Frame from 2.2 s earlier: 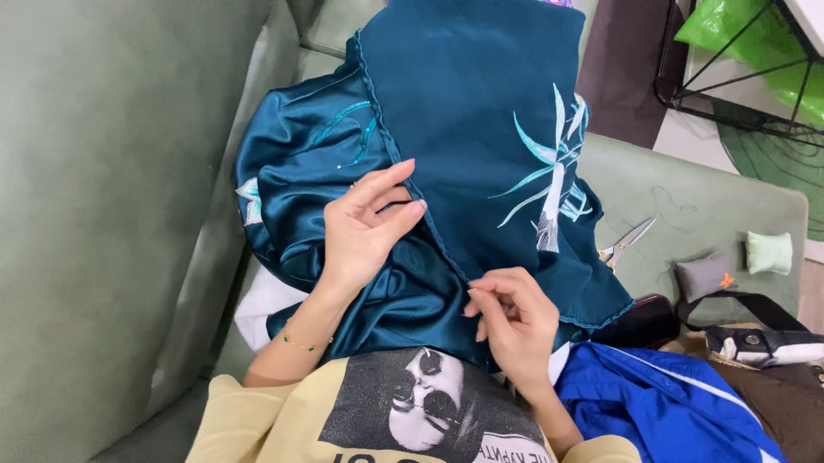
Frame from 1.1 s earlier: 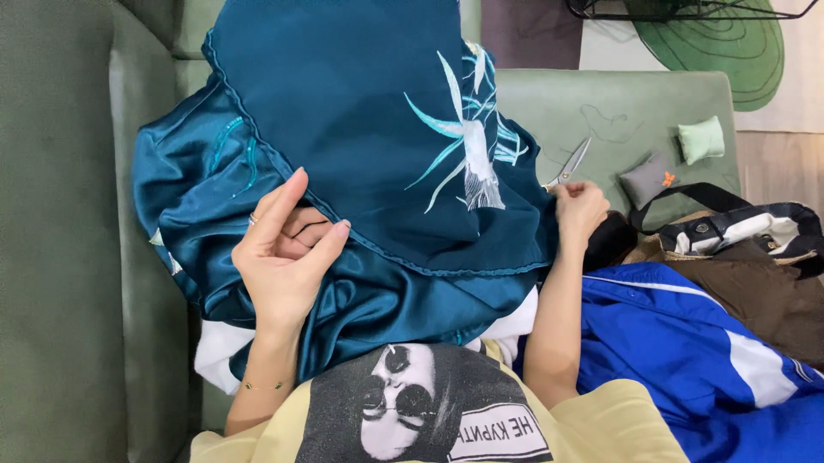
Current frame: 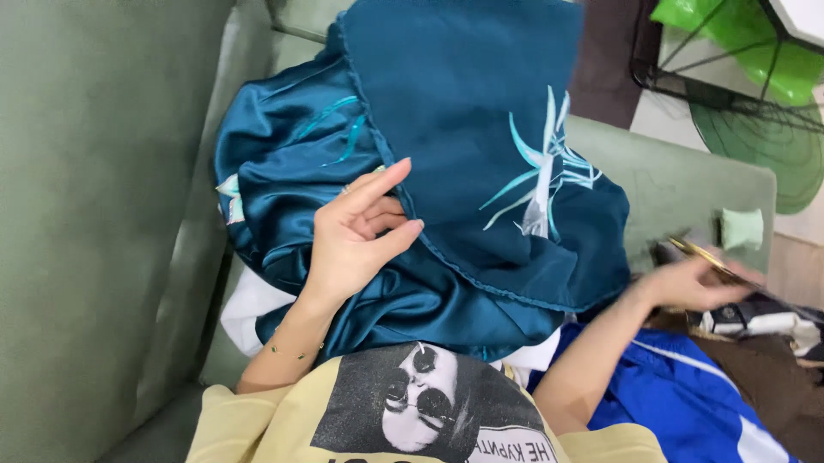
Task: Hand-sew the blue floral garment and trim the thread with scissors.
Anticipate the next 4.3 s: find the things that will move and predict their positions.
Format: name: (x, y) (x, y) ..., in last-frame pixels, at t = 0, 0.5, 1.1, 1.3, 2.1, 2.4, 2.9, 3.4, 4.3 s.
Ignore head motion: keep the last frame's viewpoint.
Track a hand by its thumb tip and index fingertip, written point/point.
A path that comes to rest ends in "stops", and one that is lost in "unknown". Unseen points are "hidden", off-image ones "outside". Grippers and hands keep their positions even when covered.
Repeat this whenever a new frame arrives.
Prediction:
teal embroidered satin garment: (422, 180) (386, 191) (382, 189) (382, 189) (385, 191) (388, 188) (380, 193) (378, 189) (388, 186)
gold-handled scissors: (734, 274) (442, 324) (374, 318) (371, 320) (381, 316) (587, 218) (689, 246) stops
left hand: (419, 230)/(403, 167) (396, 241)/(396, 180) (396, 250)/(412, 187) (395, 251)/(412, 189) (398, 252)/(416, 190) (405, 246)/(409, 172) (400, 257)/(389, 163) (399, 273)/(406, 172) (408, 277)/(388, 197)
right hand: (717, 246)/(760, 275) (548, 323)/(497, 316) (486, 317)/(459, 309) (486, 315)/(460, 309) (477, 318)/(458, 302) (605, 205)/(603, 216) (610, 225)/(618, 215) (402, 226)/(382, 227) (401, 222)/(400, 236)

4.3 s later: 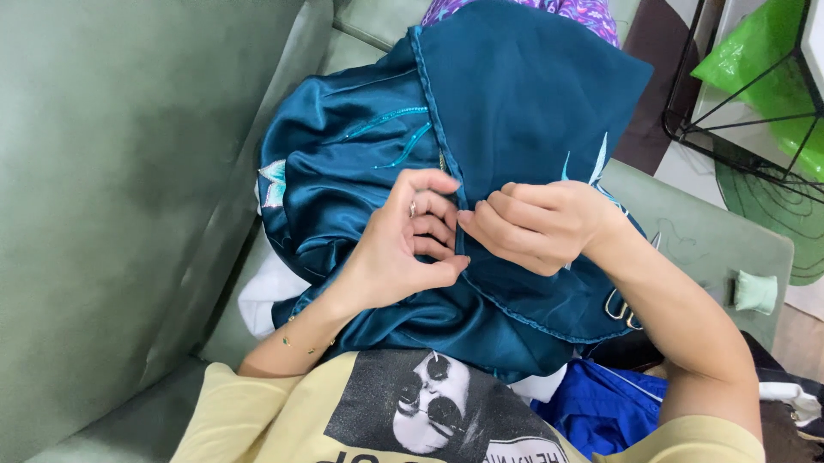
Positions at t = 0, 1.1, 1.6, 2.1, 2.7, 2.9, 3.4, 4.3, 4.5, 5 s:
teal embroidered satin garment: (461, 174) (478, 184) (493, 182) (494, 182) (490, 191) (490, 193) (488, 194) (485, 198) stops
sewing needle with thread: hidden (609, 250) (621, 234) (636, 230) (605, 268) (571, 259) (593, 252) (493, 264) stops
left hand: (463, 265)/(455, 184) (461, 243)/(465, 208) (465, 244)/(463, 204) (463, 239)/(462, 202) (468, 243)/(465, 204) (468, 244)/(465, 206) (467, 244)/(464, 205) (471, 256)/(473, 225) (470, 255)/(474, 226) (471, 259)/(479, 230)
right hand: (473, 209)/(467, 222) (610, 254)/(615, 239) (626, 231)/(624, 233) (639, 240)/(644, 237) (615, 280)/(613, 271) (582, 269)/(578, 259) (600, 259)/(606, 253) (503, 262)/(506, 262) (496, 268)/(500, 260) (504, 271)/(500, 261)

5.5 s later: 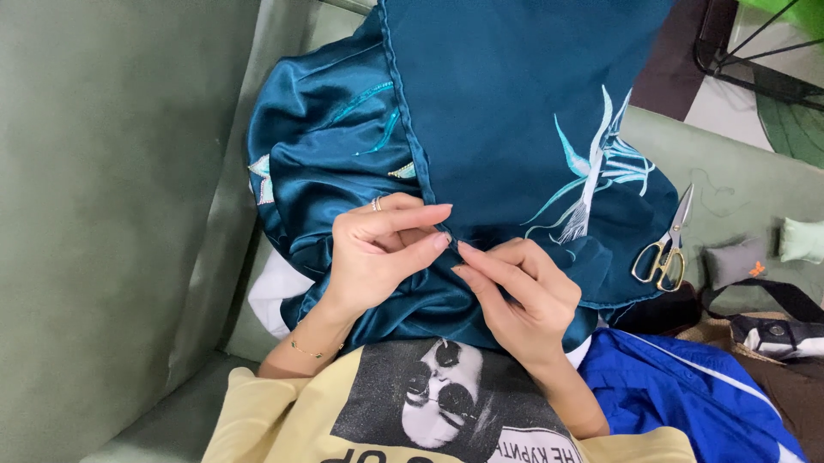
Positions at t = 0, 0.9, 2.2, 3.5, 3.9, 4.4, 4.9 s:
teal embroidered satin garment: (453, 174) (454, 173) (452, 172) (448, 173) (452, 169) (488, 164) (472, 162)
gold-handled scissors: (669, 240) (669, 240) (669, 240) (669, 240) (669, 240) (669, 240) (738, 265)
sewing needle with thread: (455, 247) (455, 253) (448, 247) (449, 254) (586, 237) hidden hidden
left hand: (444, 240)/(446, 208) (447, 254)/(445, 202) (438, 238)/(436, 197) (441, 251)/(430, 174) (440, 230)/(414, 148) (439, 216)/(404, 133) (447, 205)/(415, 121)
right hand: (467, 257)/(467, 251) (459, 257)/(465, 256) (455, 254)/(460, 250) (444, 256)/(455, 255) (604, 225)/(608, 234) (670, 271)/(687, 264) (670, 264)/(722, 246)

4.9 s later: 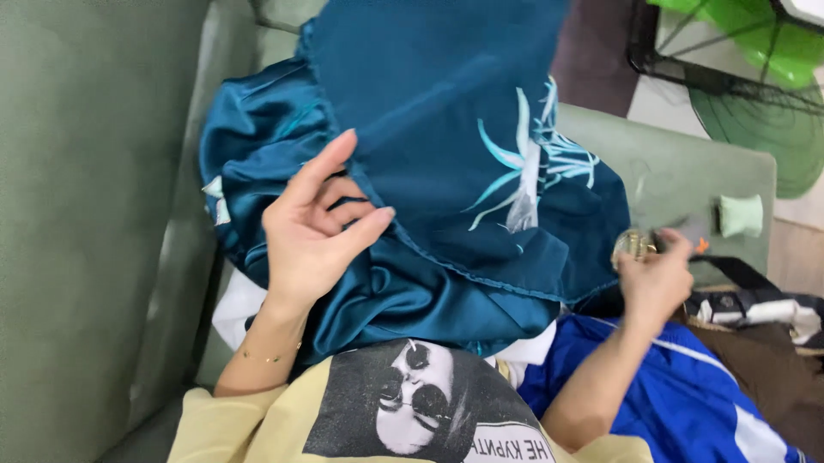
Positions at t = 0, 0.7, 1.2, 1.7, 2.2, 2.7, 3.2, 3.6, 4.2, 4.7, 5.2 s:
teal embroidered satin garment: (406, 174) (373, 184) (371, 185) (376, 184) (366, 181) (346, 186) (347, 183) (349, 189) (365, 185) (374, 184) (378, 187)
gold-handled scissors: (646, 244) (371, 303) (374, 303) (565, 220) (546, 265) stops
sewing needle with thread: hidden hidden hidden hidden hidden hidden hidden hidden (416, 228) (398, 269) (404, 270)
left hand: (388, 215)/(349, 140) (367, 242)/(372, 168) (368, 245)/(382, 172) (381, 240)/(378, 156) (385, 241)/(387, 148) (376, 277)/(400, 177) (373, 282)/(402, 180) (377, 289)/(363, 254) (388, 275)/(391, 222) (399, 271)/(377, 206) (401, 275)/(378, 210)
right hand: (621, 255)/(664, 234) (462, 311)/(439, 280) (469, 314)/(441, 286) (607, 221)/(583, 218) (595, 196)/(596, 197) (385, 213)/(383, 196) (391, 218)/(370, 206) (386, 220)/(378, 212) (420, 236)/(418, 228) (402, 275)/(404, 264) (402, 269)/(407, 262)

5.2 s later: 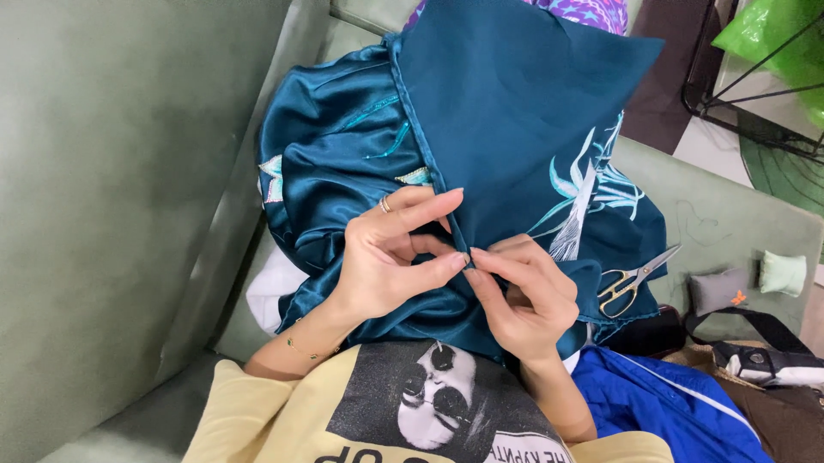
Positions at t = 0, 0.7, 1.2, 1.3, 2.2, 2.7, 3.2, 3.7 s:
sewing needle with thread: (469, 260) (464, 252) (462, 255) (462, 255) (463, 261) (463, 260) (468, 256) (504, 234)
left hand: (464, 264)/(455, 197) (446, 237)/(440, 212) (443, 243)/(443, 206) (442, 242)/(443, 207) (448, 253)/(450, 213) (449, 256)/(451, 214) (463, 260)/(467, 219) (475, 238)/(486, 213)
right hand: (466, 258)/(475, 252) (469, 259)/(470, 252) (486, 257)/(473, 261) (485, 258)/(474, 261) (471, 263)/(469, 265) (479, 250)/(470, 263) (488, 240)/(474, 252) (502, 227)/(514, 225)

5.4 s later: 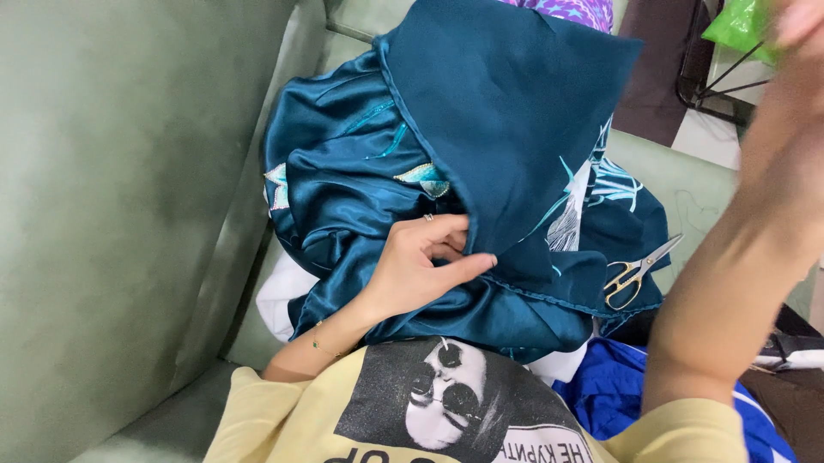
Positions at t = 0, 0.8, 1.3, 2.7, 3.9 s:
teal embroidered satin garment: (461, 180) (438, 176) (444, 176) (455, 179) (457, 179)
sewing needle with thread: hidden (469, 248) (576, 263) (456, 242) (456, 253)
left hand: (490, 262)/(482, 242) (430, 209)/(395, 149) (433, 221)/(414, 150) (436, 231)/(430, 182) (445, 250)/(444, 210)
right hand: outside/(777, 53) (492, 287)/(490, 291) (607, 254)/(607, 271) (476, 249)/(462, 237) (470, 265)/(466, 252)

